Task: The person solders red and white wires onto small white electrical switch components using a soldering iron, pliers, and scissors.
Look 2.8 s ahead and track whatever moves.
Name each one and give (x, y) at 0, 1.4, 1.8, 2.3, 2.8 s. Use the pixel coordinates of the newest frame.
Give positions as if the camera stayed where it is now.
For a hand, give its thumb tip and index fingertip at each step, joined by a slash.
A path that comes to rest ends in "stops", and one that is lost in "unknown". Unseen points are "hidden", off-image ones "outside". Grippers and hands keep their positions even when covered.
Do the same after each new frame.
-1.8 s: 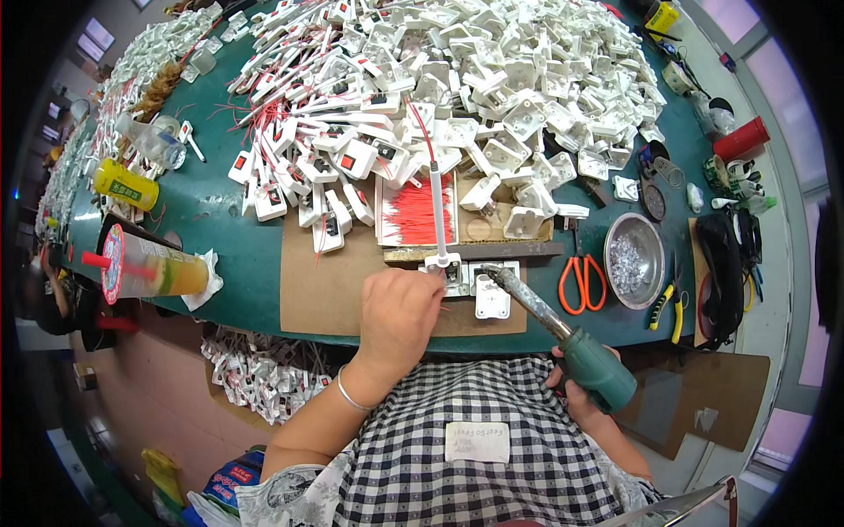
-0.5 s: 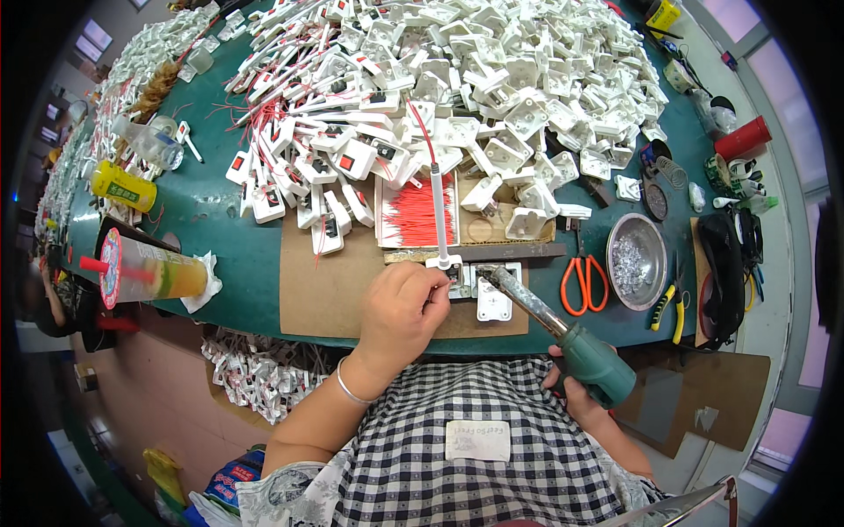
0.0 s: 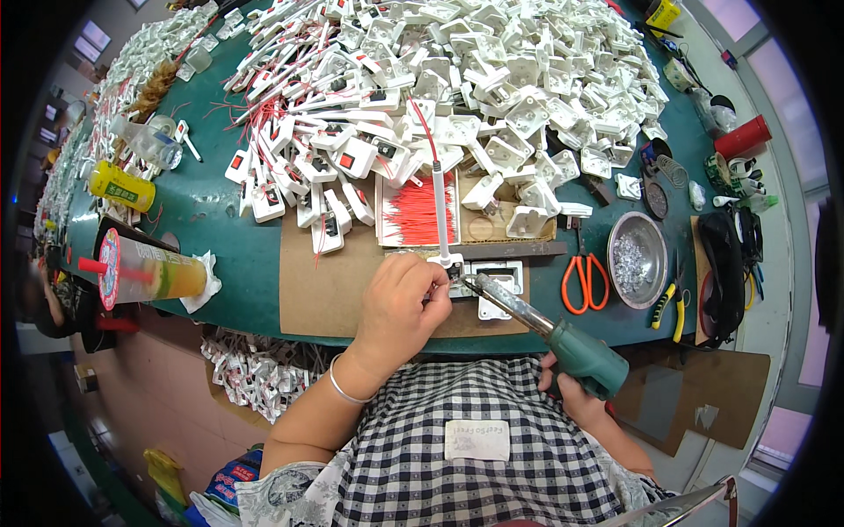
green soldering gun: (571, 345) (586, 343) (593, 341) (592, 353) (590, 364)
left hand: (437, 289)/(437, 284) (428, 301)/(427, 295) (431, 319)/(434, 314) (448, 332)/(448, 325) (472, 307)/(477, 302)
right hand: (548, 377)/(559, 342) (567, 374)/(567, 335) (578, 374)/(570, 337) unknown

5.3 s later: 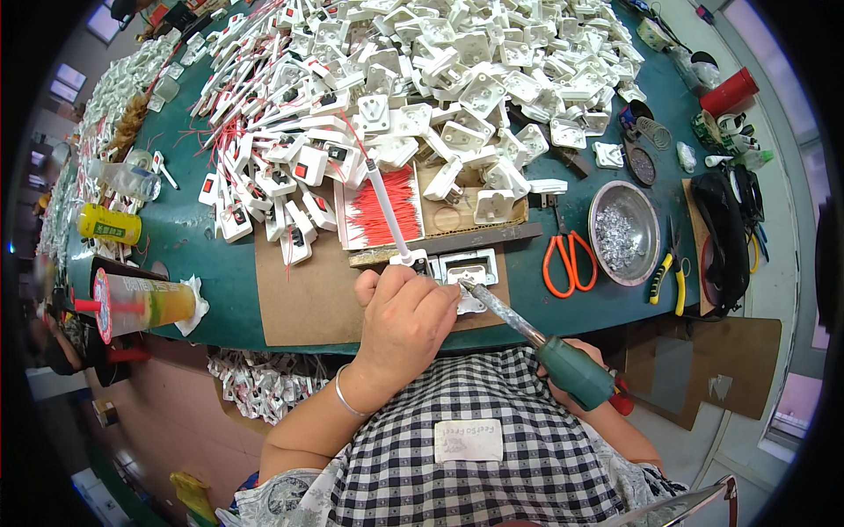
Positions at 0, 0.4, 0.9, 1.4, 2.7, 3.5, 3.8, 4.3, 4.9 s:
green soldering gun: (561, 358) (577, 357) (589, 345) (594, 345) (562, 325) (562, 351) (560, 350) (557, 348) (552, 346)
right hand: (541, 363)/(542, 359) (547, 369)/(549, 349) (567, 375)/(555, 333) (570, 366)/(557, 333) (539, 353)/(538, 329) (539, 370)/(536, 354) (534, 365)/(533, 355) (529, 365)/(530, 352) (522, 366)/(533, 359)

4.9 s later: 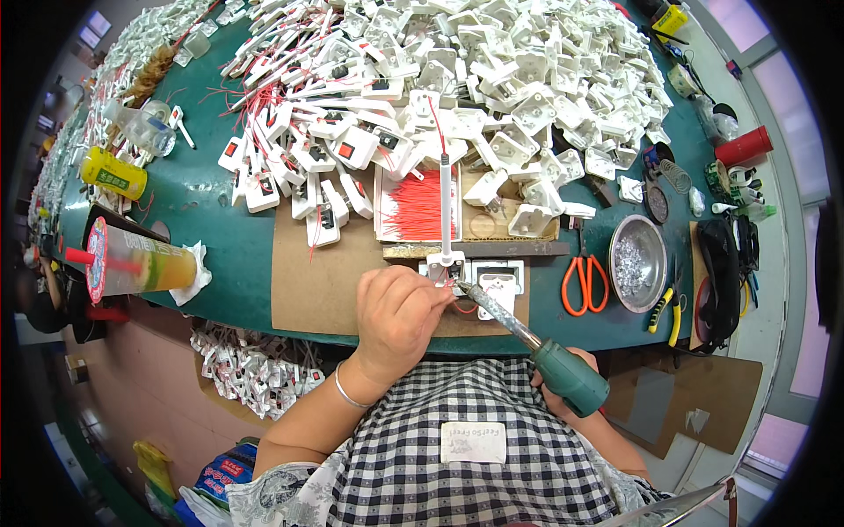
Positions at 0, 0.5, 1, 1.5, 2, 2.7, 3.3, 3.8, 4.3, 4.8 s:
green soldering gun: (558, 361) (561, 363) (571, 361) (681, 376) (628, 366) (596, 377) (585, 373) (580, 370) (577, 372) (593, 378)
white switch with stem and wires: (446, 261) (446, 261) (446, 261) (446, 261) (446, 261) (445, 253) (451, 237) stops
left hand: (445, 298)/(439, 298) (443, 298)/(441, 295) (443, 298)/(440, 295) (440, 299)/(439, 295) (436, 290)/(433, 283) (475, 301)/(477, 296) (481, 293)/(481, 293) stops
right hand: (530, 377)/(537, 372) (536, 370)/(540, 370) (543, 379)/(542, 364) (657, 389)/(663, 357) (606, 387)/(603, 349) (573, 394)/(571, 364) (561, 392)/(566, 378) (559, 392)/(568, 372) (560, 392)/(566, 378) (563, 396)/(572, 374)

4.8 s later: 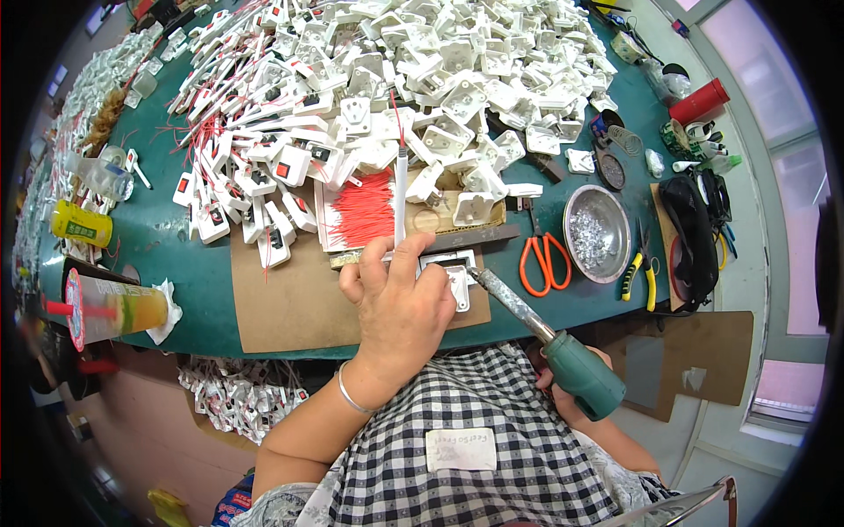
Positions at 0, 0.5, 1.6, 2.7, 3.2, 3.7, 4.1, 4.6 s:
green soldering gun: (570, 356) (592, 336) (609, 297) (623, 311) (602, 300) (593, 299) (592, 298) (611, 282)
white square plastic cover: hidden hidden hidden (348, 73) (406, 295) (409, 294) (436, 293) (441, 290)
left hand: (437, 286)/(434, 290) (447, 307)/(442, 271) (216, 402)/(195, 377) (350, 84)/(338, 77) (393, 248)/(409, 228) (434, 315)/(401, 248) (452, 296)/(425, 278) (471, 275)/(471, 223)
right hand: (541, 379)/(547, 355) (567, 364)/(566, 334) (595, 325)/(582, 295) (598, 337)/(595, 308) (589, 329)/(584, 298) (578, 330)/(575, 299) (578, 329)/(571, 299) (600, 309)/(585, 286)

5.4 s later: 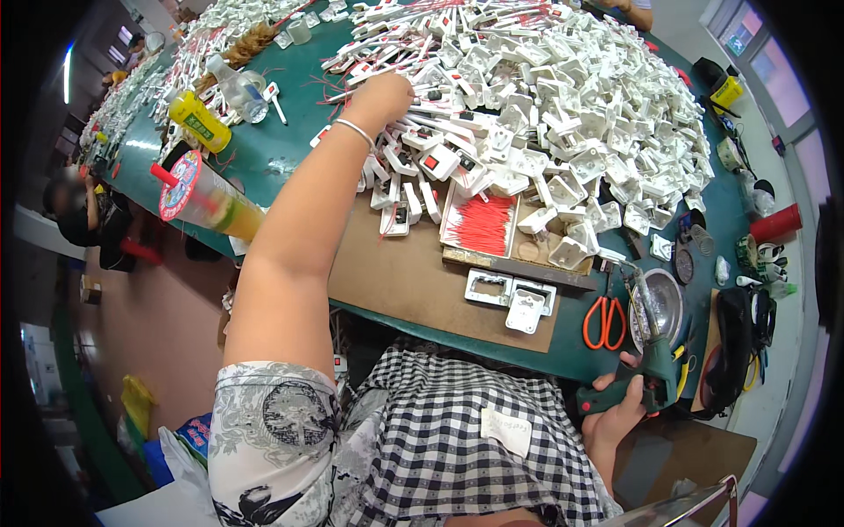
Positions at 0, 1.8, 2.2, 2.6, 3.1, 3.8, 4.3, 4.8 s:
white switch with stem and wires: hidden (339, 167) (338, 167) (332, 169) (341, 185) (502, 277) (497, 274) (491, 270)
left hand: (404, 97)/(405, 94) (336, 120)/(326, 124) (335, 118)/(332, 111) (336, 112)/(329, 120) (291, 102)/(307, 103) (520, 205)/(526, 192) (473, 265)/(498, 216) (474, 278)/(496, 265)

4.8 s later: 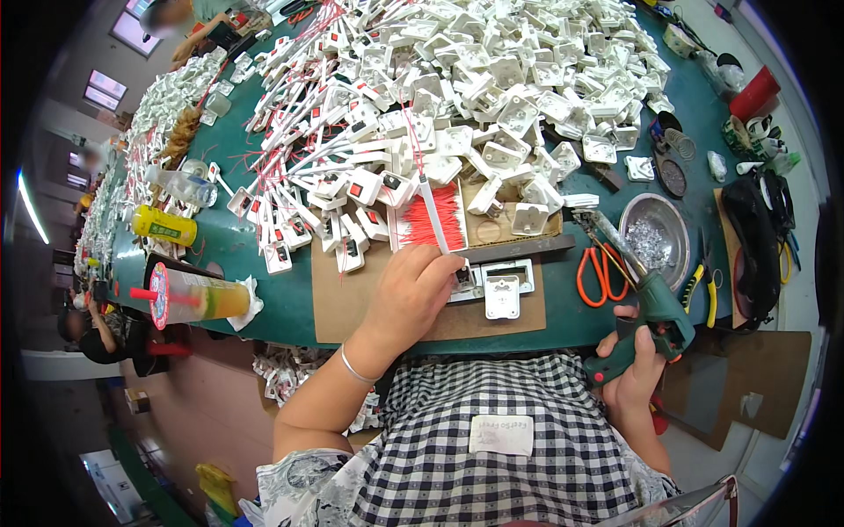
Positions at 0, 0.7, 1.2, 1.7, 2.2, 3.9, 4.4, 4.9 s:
green soldering gun: (657, 298) (655, 300) (644, 302) (613, 330) (608, 334) (596, 351) (607, 350) (611, 346)
left hand: (445, 280)/(457, 261) (456, 313)/(465, 305) (453, 298)/(449, 277) (443, 289)/(448, 273) (455, 298)/(452, 290) (463, 295)/(460, 295) stops
right hand: (645, 326)/(644, 298) (640, 329)/(638, 300) (630, 336)/(629, 302) (592, 363)/(599, 323) (585, 369)/(599, 330) (569, 378)/(571, 369) (579, 375)/(582, 364) (580, 373)/(591, 342)

